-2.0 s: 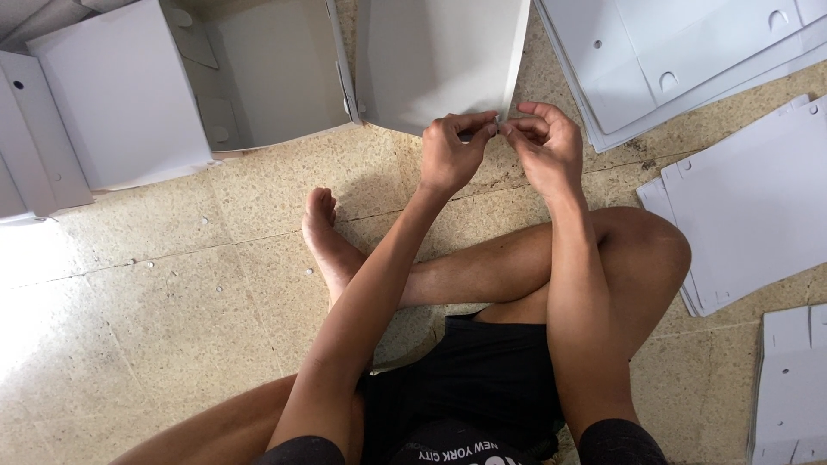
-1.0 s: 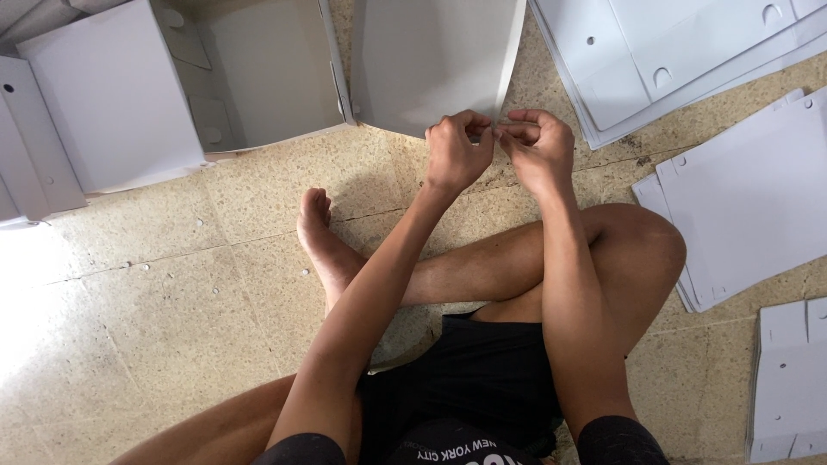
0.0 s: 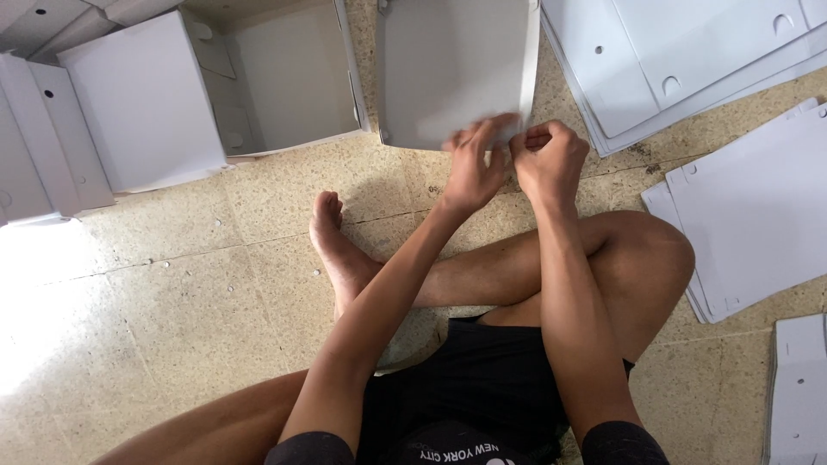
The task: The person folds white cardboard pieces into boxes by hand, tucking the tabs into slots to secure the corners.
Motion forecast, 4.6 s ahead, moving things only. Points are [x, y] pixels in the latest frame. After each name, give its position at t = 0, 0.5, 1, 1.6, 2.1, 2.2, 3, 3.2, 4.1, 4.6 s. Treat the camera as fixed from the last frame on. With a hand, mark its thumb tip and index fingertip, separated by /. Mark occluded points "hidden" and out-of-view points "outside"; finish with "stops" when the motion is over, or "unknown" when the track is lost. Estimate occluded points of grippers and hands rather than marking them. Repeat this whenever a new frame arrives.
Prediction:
shallow white cardboard box lid: [456, 70] [470, 73] [454, 69] [455, 97] [469, 117] [468, 118] [473, 129] [471, 131] [418, 19] [341, 8]
deep white cardboard box base: [282, 75] [282, 75] [282, 75] [282, 75] [282, 75] [282, 75] [282, 75] [282, 75] [356, 123] [378, 92]
left hand: [493, 143]/[511, 113] [428, 160]/[391, 123] [416, 154]/[391, 128] [412, 165]/[397, 155] [412, 146]/[402, 120] [415, 145]/[405, 120] [420, 166]/[413, 149] [387, 166]/[362, 129] [404, 191]/[300, 155] [393, 176]/[329, 140]
right hand: [520, 137]/[523, 137] [532, 142]/[537, 136] [510, 149]/[521, 118] [508, 172]/[526, 148] [532, 86]/[534, 63] [522, 92]/[529, 66] [523, 181]/[536, 167] [533, 174]/[541, 152] [494, 68]/[515, 63] [422, 21]/[436, 2]

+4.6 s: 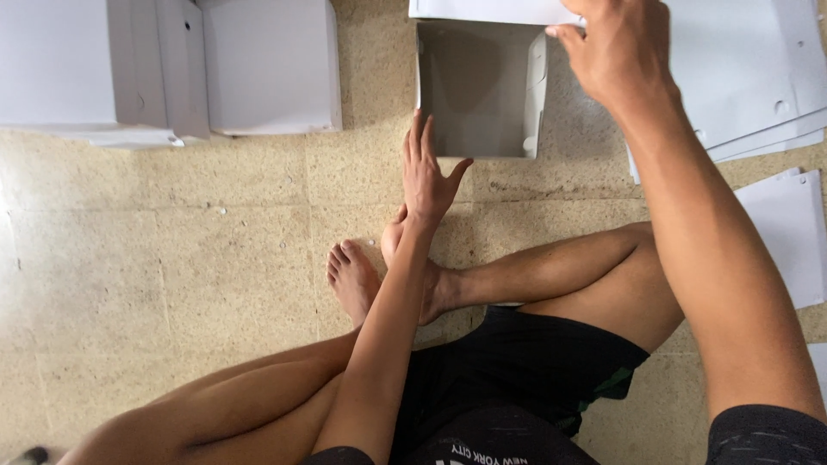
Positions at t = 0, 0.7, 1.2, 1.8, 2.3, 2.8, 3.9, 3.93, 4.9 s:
shallow white cardboard box lid: [491, 8] [499, 53] [504, 81] [514, 94] [502, 88] [496, 87] [508, 80] [512, 85] [504, 100]
deep white cardboard box base: [479, 85] [495, 81] [501, 155] [502, 167] [492, 163] [568, 96] [541, 94] [543, 102] [575, 101]
left hand: [472, 158]/[428, 116] [461, 161]/[447, 120] [465, 162]/[414, 116] [462, 162]/[445, 118] [453, 157]/[427, 113] [456, 150]/[446, 134] [472, 137]/[488, 95] [475, 134]/[489, 93] [534, 116]/[540, 76]
right hand: [551, 32]/[571, 19] [557, 31]/[588, 35] [549, 147]/[547, 121] [546, 175]/[567, 136] [543, 175]/[559, 139] [541, 156]/[554, 132] [557, 129]/[604, 91] [562, 117]/[597, 79] [490, 179]/[553, 134]

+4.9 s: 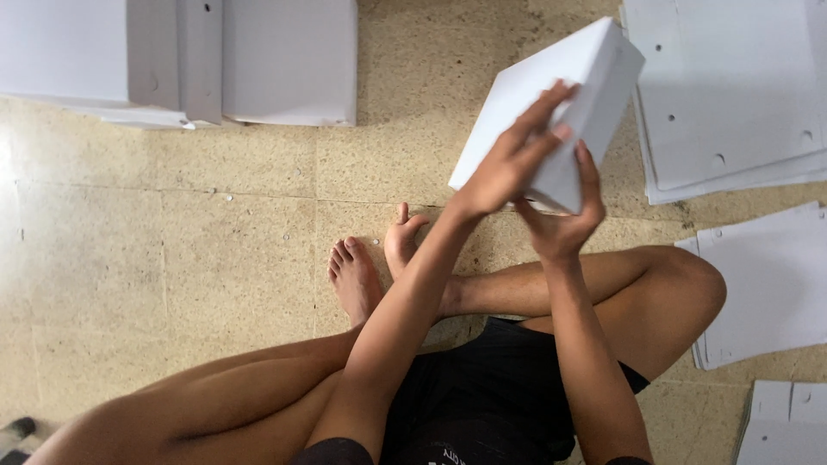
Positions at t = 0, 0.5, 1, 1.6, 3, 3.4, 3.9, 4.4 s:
shallow white cardboard box lid: [532, 110] [325, 42] [275, 21] stops
deep white cardboard box base: [605, 116] [311, 111] [346, 53] stops
flat white die-cut cardboard sheet: [739, 75] [739, 75] [739, 75] [739, 75] [803, 96] [788, 86] [782, 89] [770, 92]
left hand: [563, 129]/[572, 88] [424, 71]/[422, 29] [350, 84]/[365, 50] [572, 224]/[597, 203] [594, 219]/[601, 191] stops
right hand: [509, 189]/[580, 149] [390, 97]/[403, 86] [470, 128]/[482, 96] [647, 160]/[710, 134] [686, 150]/[684, 167] [711, 145]/[709, 140] [679, 151]/[706, 151] [699, 174]/[702, 167]

